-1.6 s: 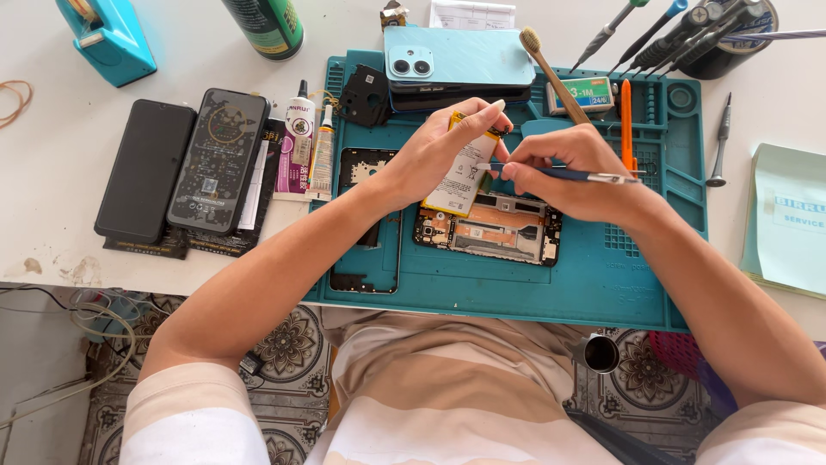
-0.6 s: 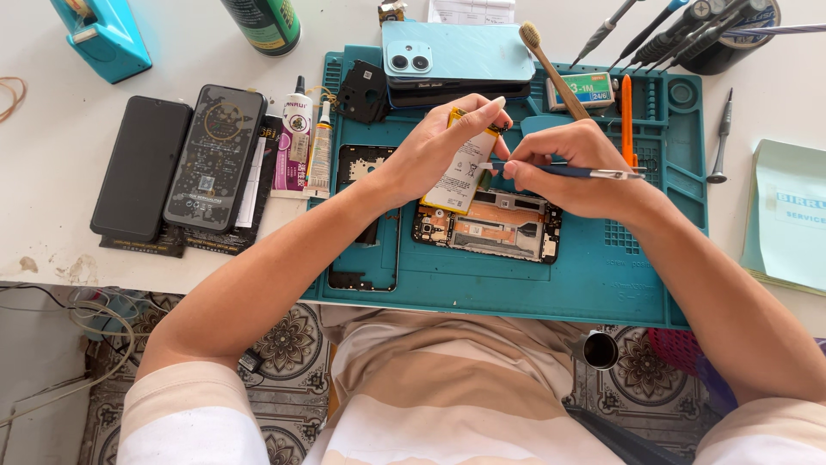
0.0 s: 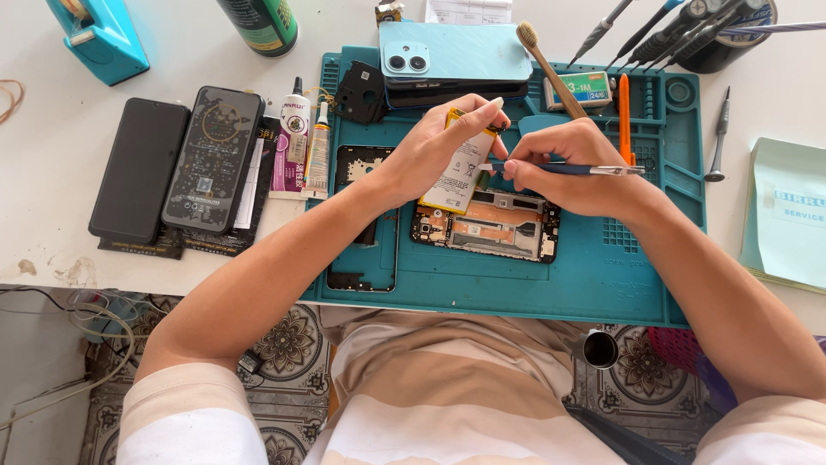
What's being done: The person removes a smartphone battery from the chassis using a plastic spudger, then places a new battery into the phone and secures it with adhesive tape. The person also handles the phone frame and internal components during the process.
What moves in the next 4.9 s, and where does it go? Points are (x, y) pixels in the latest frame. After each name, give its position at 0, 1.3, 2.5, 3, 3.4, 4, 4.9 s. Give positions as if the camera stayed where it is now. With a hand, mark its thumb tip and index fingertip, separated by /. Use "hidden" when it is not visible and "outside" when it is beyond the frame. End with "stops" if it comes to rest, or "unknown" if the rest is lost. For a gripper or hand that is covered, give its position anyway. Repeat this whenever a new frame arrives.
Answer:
white phone battery with yellow edges: (458, 165) (491, 222) (484, 126) (565, 150) (561, 154) (548, 152) (521, 145)
blue-handled craft knife: (565, 168) (604, 227) (582, 142) (661, 176) (659, 178) (644, 176) (612, 168)
left hand: (477, 109)/(495, 130) (535, 170)/(545, 180) (510, 73)/(523, 93) (605, 97)/(605, 115) (600, 102)/(600, 120) (586, 100)/(589, 117) (555, 95)/(561, 111)
right hand: (499, 172)/(503, 176) (543, 218)/(542, 218) (525, 135)/(533, 138) (603, 164)/(616, 166) (598, 166)/(610, 168) (585, 164)/(595, 164) (556, 158)/(565, 155)

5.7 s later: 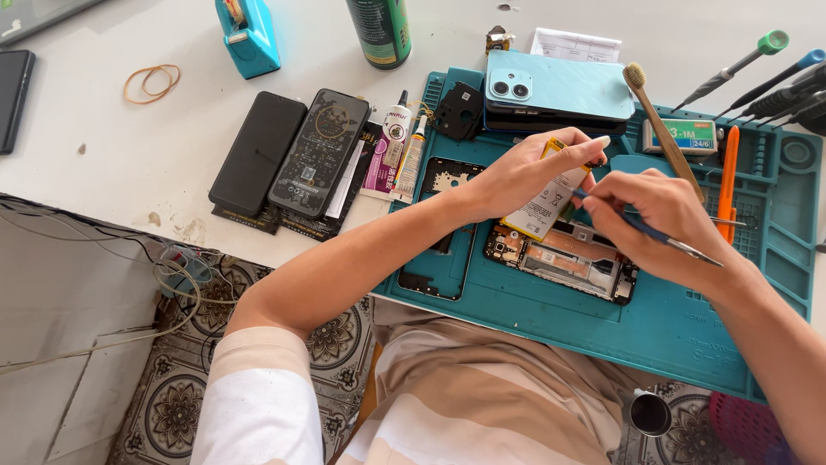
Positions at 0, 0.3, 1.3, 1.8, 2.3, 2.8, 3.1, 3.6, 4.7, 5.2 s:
white phone battery with yellow edges: (547, 192) (543, 191) (544, 181) (544, 192) (542, 192) (532, 179) (526, 174) (527, 180) (569, 169) (573, 223)
blue-handled craft knife: (649, 230) (647, 229) (688, 203) (663, 236) (623, 251) (613, 247) (602, 243) (584, 243) (637, 216) (631, 235)
left hand: (592, 146)/(598, 166) (587, 146)/(592, 167) (580, 155)/(602, 128) (541, 104)/(598, 153) (533, 97)/(597, 152) (533, 94)/(583, 140) (532, 92)/(579, 140) (530, 98)/(583, 139) (570, 150)/(574, 95) (565, 207)/(579, 172)
right hand: (587, 208)/(592, 210) (584, 210)/(585, 209) (641, 165)/(638, 174) (644, 176)/(602, 143) (595, 203)/(560, 200) (611, 194)/(549, 185) (609, 186)/(536, 175) (594, 184)/(529, 172) (564, 232)/(598, 158) (585, 278)/(614, 203)

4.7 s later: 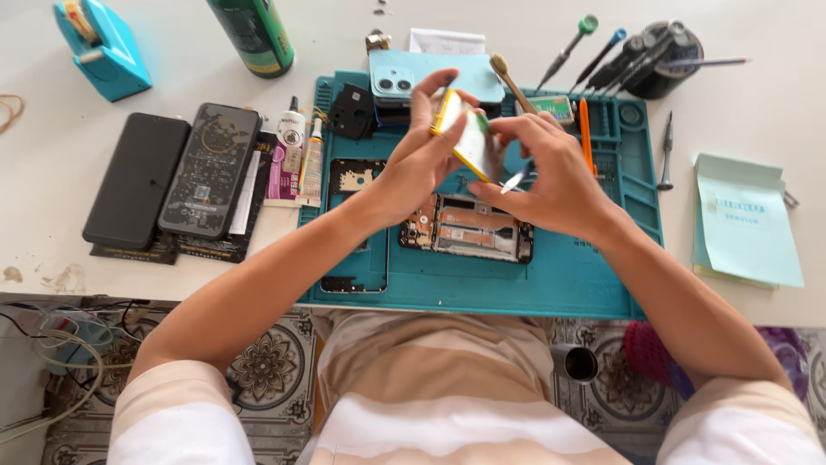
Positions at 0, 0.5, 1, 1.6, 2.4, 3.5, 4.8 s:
white phone battery with yellow edges: (467, 137) (479, 189) (468, 200) (477, 200) (473, 216) (467, 212) (466, 213)
blue-handled craft knife: (527, 168) (526, 187) (521, 182) (536, 174) (517, 176) (472, 217) (475, 204)
left hand: (464, 119)/(459, 75) (471, 171)/(476, 140) (455, 170)/(463, 150) (462, 160)/(466, 150) (447, 203)/(460, 182) (446, 156)/(415, 167) (446, 172)/(431, 172)
right hand: (473, 193)/(488, 125) (498, 229)/(508, 163) (501, 193)/(500, 171) (534, 180)/(507, 170) (494, 205)/(510, 191) (451, 257)/(430, 216) (451, 237)/(456, 205)

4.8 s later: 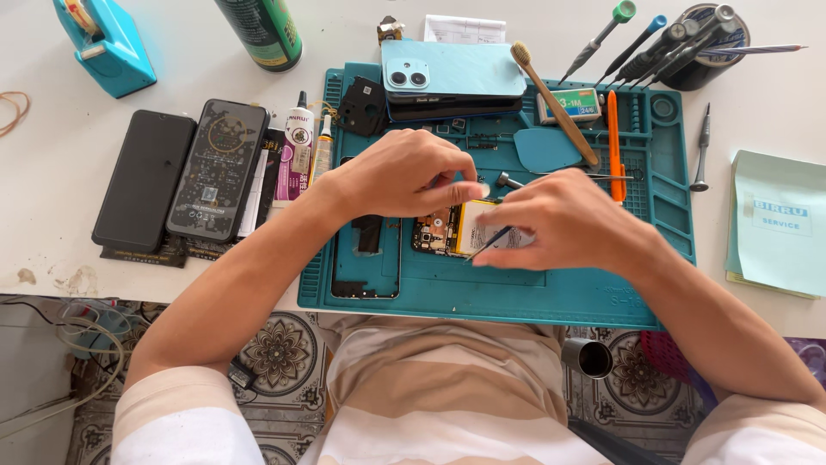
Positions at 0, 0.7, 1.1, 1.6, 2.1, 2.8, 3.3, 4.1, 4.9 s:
blue-handled craft knife: (507, 229) (514, 206) (516, 203) (517, 202) (512, 205) (511, 204) (510, 205) (502, 216) (499, 222)
left hand: (477, 194)/(458, 190) (459, 257)/(440, 221) (460, 264)/(447, 216) (454, 266)/(443, 215) (469, 272)/(426, 222) (454, 268)/(427, 221) (460, 236)/(418, 222) (451, 215)/(431, 201) (441, 195)/(411, 199)
right hand: (481, 264)/(486, 228) (494, 226)/(527, 212) (496, 226)/(523, 209) (496, 224)/(520, 208) (491, 226)/(517, 207) (484, 227)/(502, 206) (482, 230)/(498, 206) (472, 248)/(451, 180) (473, 254)/(447, 196)

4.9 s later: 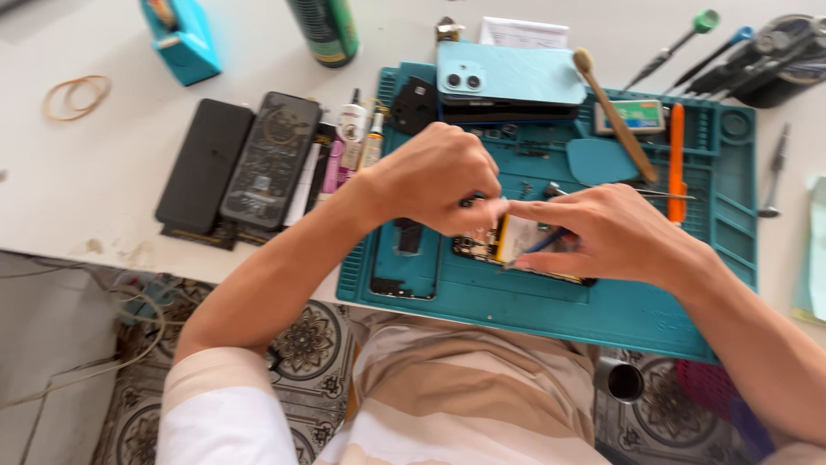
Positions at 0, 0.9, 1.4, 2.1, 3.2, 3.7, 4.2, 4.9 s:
blue-handled craft knife: (550, 238) (548, 246) (543, 254) (517, 265) (573, 233) (570, 231) (566, 232) (560, 247)
left hand: (492, 206)/(460, 207) (489, 212)/(474, 211) (499, 207)/(468, 211) (505, 193)/(462, 206) (512, 228)/(454, 218) (519, 232)/(452, 224) (502, 227)/(458, 217) (481, 216)/(471, 211)
right hand: (519, 269)/(496, 206) (520, 271)/(501, 213) (513, 279)/(506, 217) (488, 301)/(507, 210) (535, 266)/(545, 219) (533, 261)/(533, 219) (530, 261)/(532, 220) (530, 279)/(516, 219)

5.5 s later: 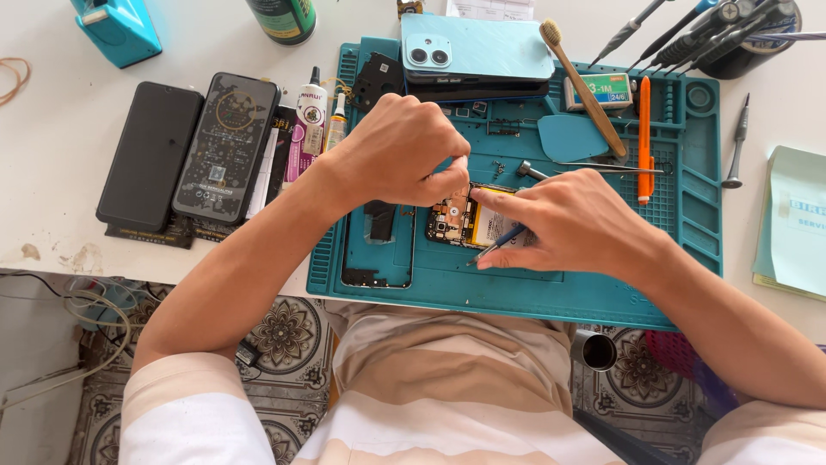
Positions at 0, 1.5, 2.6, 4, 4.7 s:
blue-handled craft knife: (515, 231) (548, 159) (541, 159) (551, 170) (663, 202)
left hand: (453, 167)/(431, 168) (503, 264)/(459, 225) (512, 456)/(550, 412) (476, 313)/(466, 238) (531, 301)/(503, 241)
right hand: (481, 269)/(474, 194) (528, 181)/(550, 157) (523, 178)/(534, 159) (539, 188)/(565, 174) (643, 214)/(643, 207)

